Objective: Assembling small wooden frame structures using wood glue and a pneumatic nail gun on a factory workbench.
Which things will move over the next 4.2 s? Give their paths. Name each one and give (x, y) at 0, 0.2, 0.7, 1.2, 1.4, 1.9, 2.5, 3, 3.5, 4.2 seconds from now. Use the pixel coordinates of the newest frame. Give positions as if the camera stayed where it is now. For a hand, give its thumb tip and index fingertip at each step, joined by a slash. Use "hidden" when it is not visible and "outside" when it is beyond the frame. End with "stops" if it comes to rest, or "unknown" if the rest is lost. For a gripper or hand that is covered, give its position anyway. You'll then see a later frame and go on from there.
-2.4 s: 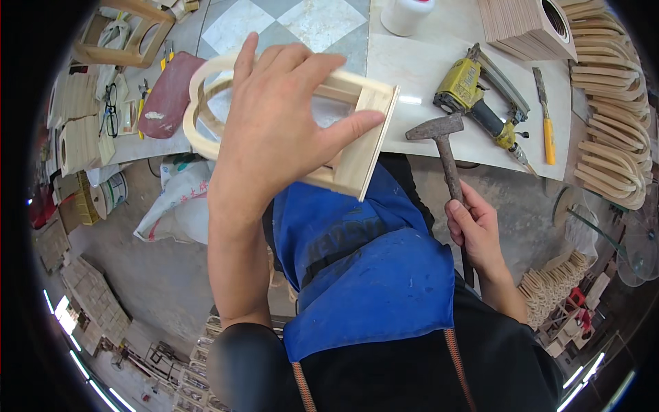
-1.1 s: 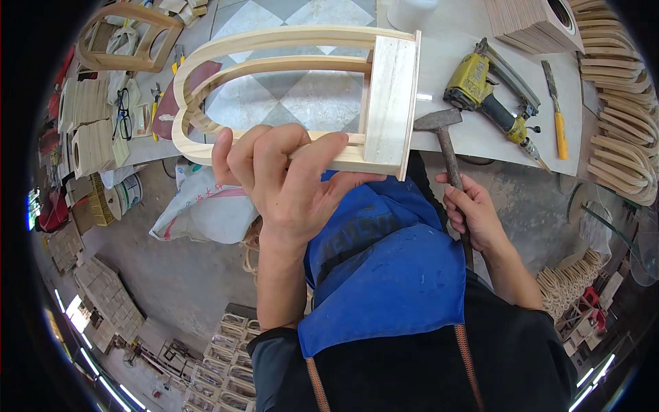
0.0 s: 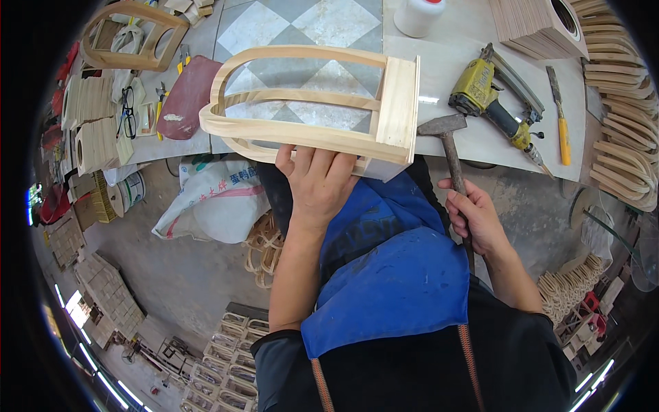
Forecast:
arched wooden frame with base plate: (314, 108) (311, 91) (309, 104) (315, 105) (311, 108) (306, 112) (328, 162) (324, 157) (324, 156) (317, 133)
hammer: (456, 177) (455, 177) (479, 174) (488, 168) (472, 163) (495, 160) (474, 140) (480, 118) (481, 123) (560, 116)
left hand: (349, 154)/(347, 147) (362, 144)/(349, 126) (375, 178)/(332, 154) (363, 156)/(370, 116) (362, 158)/(370, 116) (368, 163)/(366, 110) (376, 119)/(350, 92) (379, 110)/(352, 94) (380, 109)/(350, 91) (398, 176)/(380, 106)
right hand: (450, 194)/(439, 184) (450, 195)/(440, 186) (475, 203)/(465, 187) (479, 208)/(476, 169) (476, 202)/(475, 165) (491, 203)/(489, 166) (476, 183)/(477, 138) (482, 163)/(479, 118) (481, 165)/(483, 123) (563, 149)/(568, 135)

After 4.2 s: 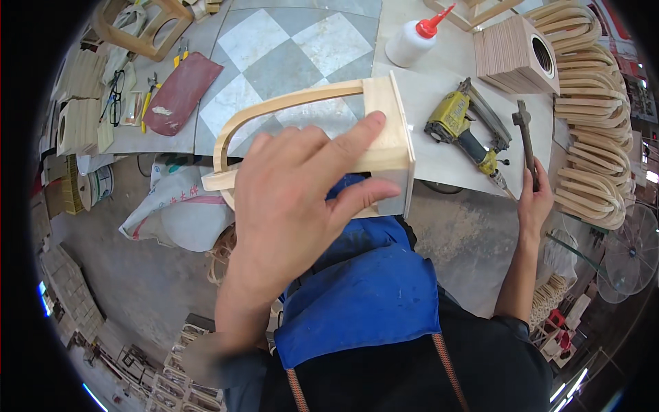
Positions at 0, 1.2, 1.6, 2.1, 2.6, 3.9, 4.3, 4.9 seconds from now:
arched wooden frame with base plate: (314, 144) (264, 243) (248, 272) (220, 294) hidden hidden hidden hidden
arched wooden frame: (479, 10) (479, 10) (479, 10) (479, 10) (479, 10) (479, 10) outside hidden
left hand: (383, 190)/(373, 126) (306, 245)/(277, 212) (226, 286)/(203, 261) (230, 319)/(231, 316) (264, 309)/(267, 303) (220, 251)/(217, 253) (206, 243)/(207, 243) (235, 218)/(239, 217)
right hand: (528, 174)/(533, 162) (402, 219)/(397, 183) (284, 253)/(277, 222) (221, 266)/(213, 246) (284, 251)/(278, 241) (474, 9)/(481, 5) outside outside

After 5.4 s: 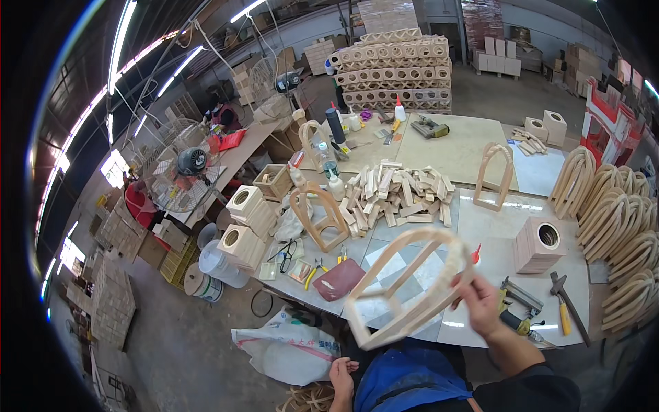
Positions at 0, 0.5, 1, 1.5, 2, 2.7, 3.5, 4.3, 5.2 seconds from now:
arched wooden frame: (410, 288) (369, 308) (373, 300) (411, 308) (405, 313) (401, 310) (404, 315) hidden (402, 318)
white glue bottle with red nozzle: (473, 263) (473, 263) (473, 263) (473, 263) (471, 265) (482, 272) (454, 320) (447, 325) (447, 313)
left hand: (347, 363)/(347, 361) (363, 356)/(353, 349) (386, 325)/(370, 306) (415, 346)/(407, 333) (408, 350)/(372, 310) (403, 352)/(372, 304) (410, 357)/(389, 307) unknown
right hand: (460, 291)/(453, 285) (421, 314)/(409, 315) (407, 330)/(396, 333) (471, 290)/(448, 297) (484, 262)/(457, 261) (488, 284)/(482, 248) (450, 351)/(466, 288) (443, 353)/(459, 298) (442, 341)/(463, 277)

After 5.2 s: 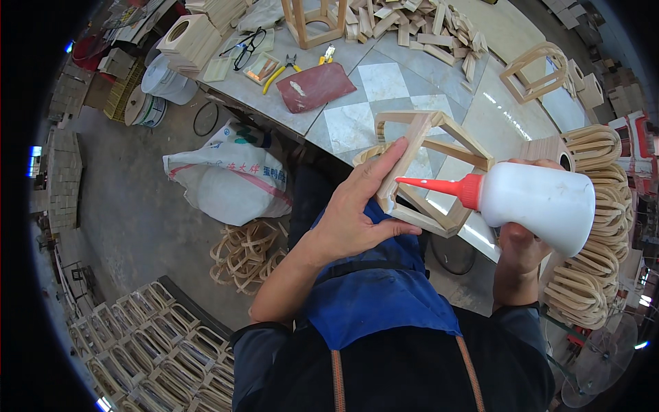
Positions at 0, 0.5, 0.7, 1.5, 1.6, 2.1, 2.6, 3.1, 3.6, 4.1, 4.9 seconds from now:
arched wooden frame: (430, 171) (427, 173) (426, 174) (432, 174) (431, 173) (431, 176) (420, 171) (409, 165) (405, 159) (408, 152) (414, 148)
white glue bottle with red nozzle: (525, 203) (536, 181) (543, 170) (534, 202) (542, 186) (557, 163) (564, 179) (567, 191) (561, 208) (552, 228) (539, 243)
right hand: (487, 237)/(541, 159) (508, 205)/(562, 148) (524, 191)/(564, 145) (486, 226)/(540, 159) (516, 204)/(564, 152) (531, 182)/(575, 146) (542, 195)/(580, 164) (547, 205)/(587, 178) (541, 225)/(577, 194) (519, 249)/(566, 196) (495, 278)/(547, 211)

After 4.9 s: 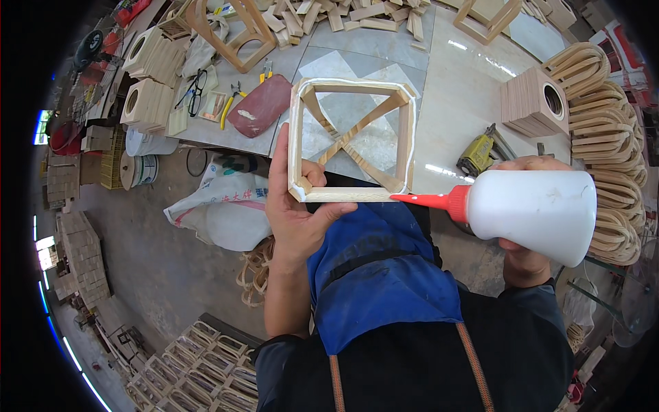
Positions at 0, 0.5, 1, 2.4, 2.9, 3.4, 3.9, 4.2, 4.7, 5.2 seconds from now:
arched wooden frame: (351, 140) (371, 141) (387, 143) (325, 146) (323, 144) (328, 147) (370, 141) (358, 139) (341, 138) (347, 128)
white glue bottle with red nozzle: (520, 211) (509, 209) (496, 213) (456, 86) stops
square plywood plate with round hole: (553, 100) (553, 100) (553, 100) (553, 100) (554, 99) (566, 93) (378, 139) (356, 134) (342, 135) (346, 125)
left hand: (359, 205)/(285, 128) (372, 209)/(307, 131) (386, 216)/(337, 136) (331, 199)/(271, 145) (327, 197)/(268, 144) (345, 200)/(269, 145) (370, 184)/(286, 142) (373, 197)/(299, 144) (366, 196)/(287, 147) (367, 192)/(278, 143)
right hand: (475, 261)/(523, 167) (458, 262)/(504, 163) (446, 264)/(485, 164) (478, 112)/(463, 110) (554, 121)/(561, 111) (554, 121)/(562, 104) (400, 215)/(386, 180) (389, 202)/(375, 179) (412, 199)/(418, 140) (395, 180)/(416, 127)

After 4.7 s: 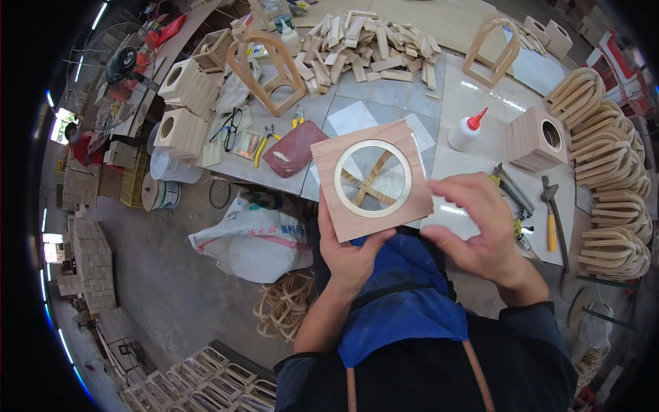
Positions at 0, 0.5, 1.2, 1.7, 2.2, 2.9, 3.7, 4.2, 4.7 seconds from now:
left hand: (390, 231)/(325, 187) (392, 227)/(319, 183) (378, 227)/(322, 183) (381, 226)/(324, 183) (379, 227)/(320, 182) (325, 221)/(301, 170) (367, 225)/(308, 188) (366, 229)/(310, 189) unknown
right hand: (430, 231)/(434, 184) (415, 217)/(433, 172) (414, 216)/(429, 177) (414, 214)/(431, 179) (413, 216)/(429, 185) (419, 199)/(416, 157) (410, 204)/(419, 165) (411, 205)/(420, 169) unknown

